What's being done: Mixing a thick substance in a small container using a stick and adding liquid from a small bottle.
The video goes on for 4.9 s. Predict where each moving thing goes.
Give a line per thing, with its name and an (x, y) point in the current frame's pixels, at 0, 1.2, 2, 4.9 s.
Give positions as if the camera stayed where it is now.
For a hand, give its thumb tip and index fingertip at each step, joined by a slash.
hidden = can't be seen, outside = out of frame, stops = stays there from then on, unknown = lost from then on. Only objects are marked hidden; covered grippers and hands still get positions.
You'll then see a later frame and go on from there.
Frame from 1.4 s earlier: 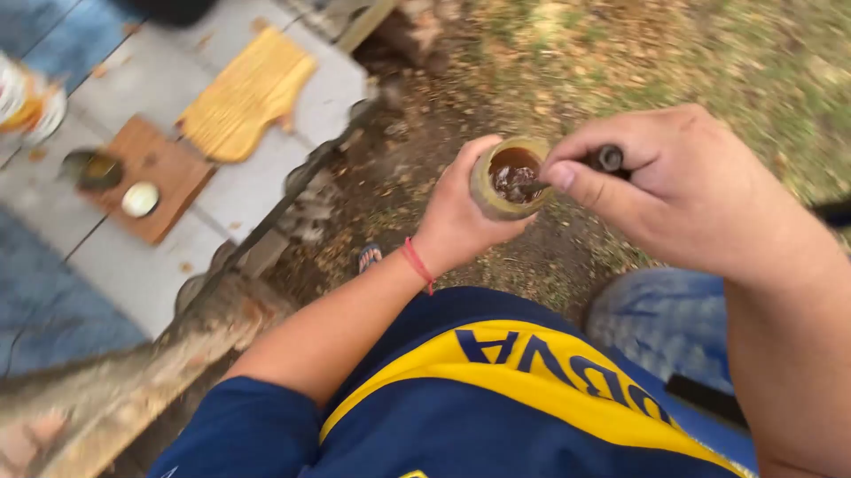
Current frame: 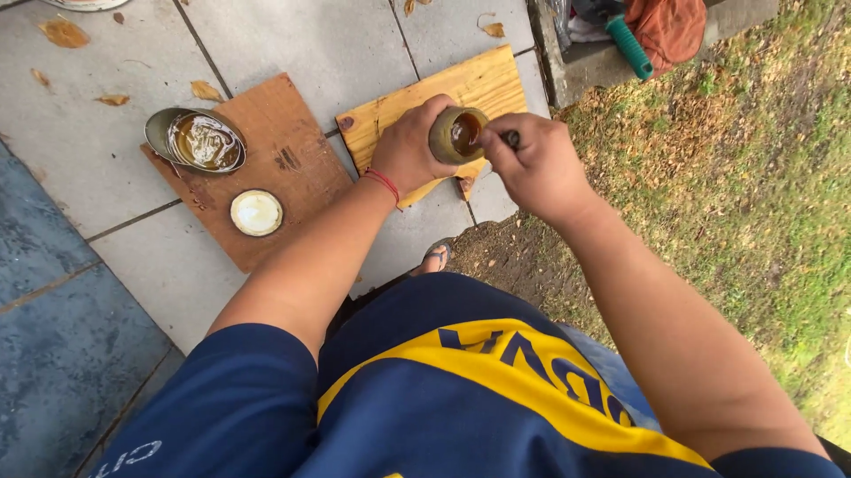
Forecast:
small glass jar of varnish: (457, 135) (459, 136) (462, 138) (474, 151)
dark metal stirring rod: (489, 139) (485, 122) (483, 130) (535, 135)
right hand: (482, 136)/(484, 153) (487, 108)/(482, 117) (486, 117)/(484, 131) (693, 72)/(680, 59)

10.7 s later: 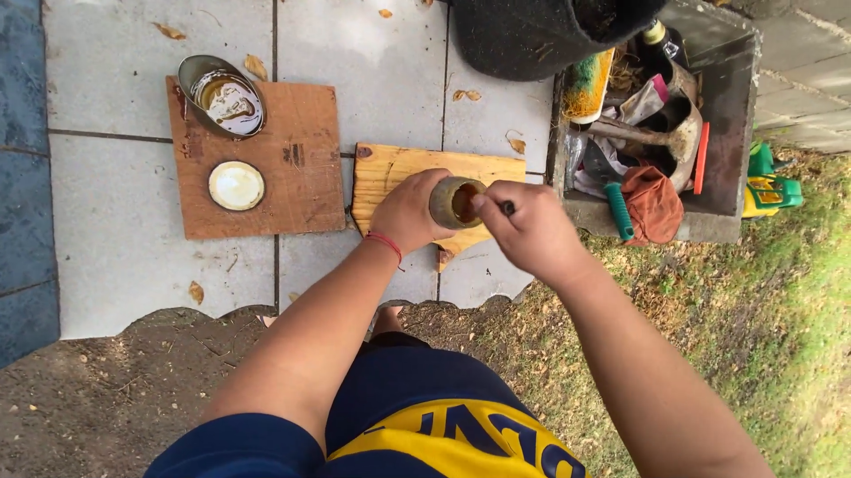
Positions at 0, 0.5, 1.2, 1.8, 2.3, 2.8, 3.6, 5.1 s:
small glass jar of varnish: (457, 202) (461, 205) (461, 202) (461, 200) (463, 201) (466, 203) (467, 202) (476, 196)
right hand: (482, 198)/(485, 217) (493, 185)/(497, 217) (483, 191)/(481, 221) (485, 198)/(479, 224) (494, 189)/(489, 214) (494, 184)/(483, 202) (487, 197)/(478, 215) (507, 203)/(527, 216)

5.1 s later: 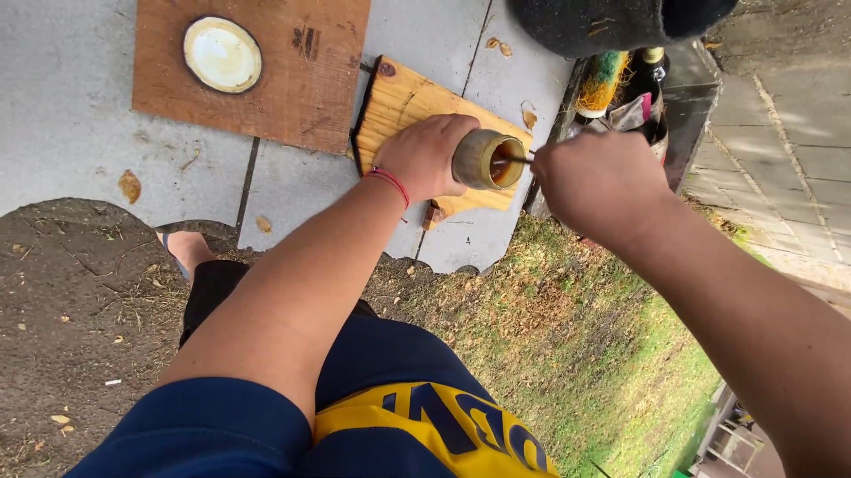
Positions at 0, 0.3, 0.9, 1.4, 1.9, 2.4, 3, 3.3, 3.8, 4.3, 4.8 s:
dark metal stirring rod: (529, 161) (529, 172) (533, 154) (522, 162) (520, 174) (530, 160) (517, 167) (519, 159) (518, 160) (519, 161) (518, 173)
right hand: (552, 173)/(563, 191) (550, 182)/(562, 203) (552, 170)/(566, 190) (550, 172)/(558, 194) (537, 169)/(544, 192) (551, 169)/(551, 183) (538, 174)/(538, 191) (546, 171)/(545, 187) (539, 172)/(543, 189) (538, 168)/(545, 187) (539, 172)/(543, 194)

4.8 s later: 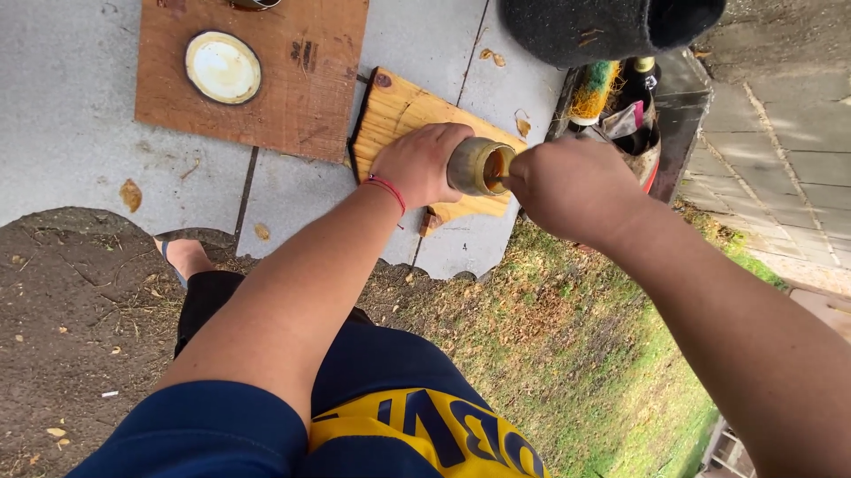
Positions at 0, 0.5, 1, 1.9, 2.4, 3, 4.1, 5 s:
dark metal stirring rod: (509, 181) (528, 157) (509, 187) (521, 178) (522, 160) (527, 175) (519, 162) (561, 195)
right hand: (530, 179)/(534, 201) (544, 172)/(554, 194) (529, 193)/(536, 211) (538, 179)/(546, 203) (538, 160)/(548, 188) (530, 169)/(552, 199) (526, 159)/(542, 197) (617, 215)/(617, 217)

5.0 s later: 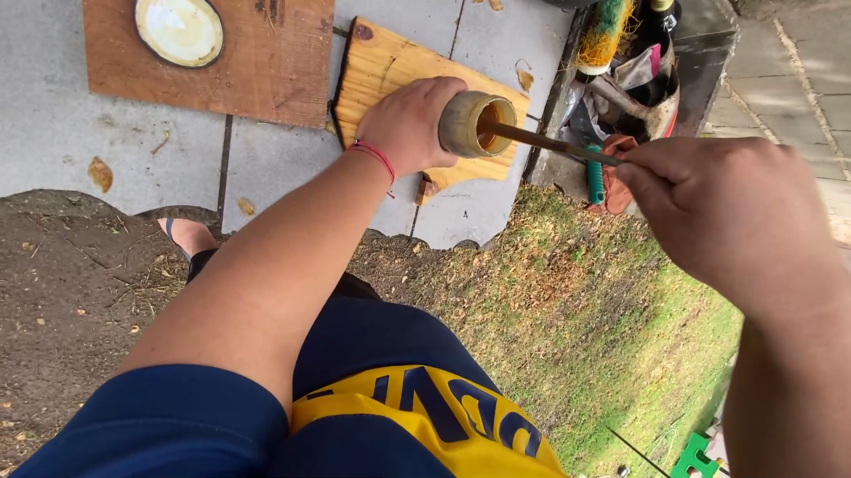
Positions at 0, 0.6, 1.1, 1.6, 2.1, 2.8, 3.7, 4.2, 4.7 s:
small glass jar of varnish: (476, 125) (476, 125) (476, 126) (476, 125) (476, 122) (474, 121) (474, 127) (539, 169) (545, 252)
dark metal stirring rod: (565, 149) (626, 157) (624, 160) (563, 146) (514, 147) (507, 139) (563, 167) (809, 328) outside
left hand: (457, 167)/(464, 94) (455, 167)/(464, 93) (454, 166)/(463, 95) (454, 166)/(463, 94) (453, 162)/(463, 93) (456, 164)/(463, 91) (475, 166)/(475, 106) (533, 223)/(543, 129) (523, 316)/(556, 197)
right hand: (627, 168)/(628, 171) (722, 193)/(719, 203) (720, 199)/(716, 201) (627, 161)/(645, 189) (528, 141)/(551, 163) (523, 128)/(529, 156) (549, 169)/(536, 170) outside/(786, 319) outside

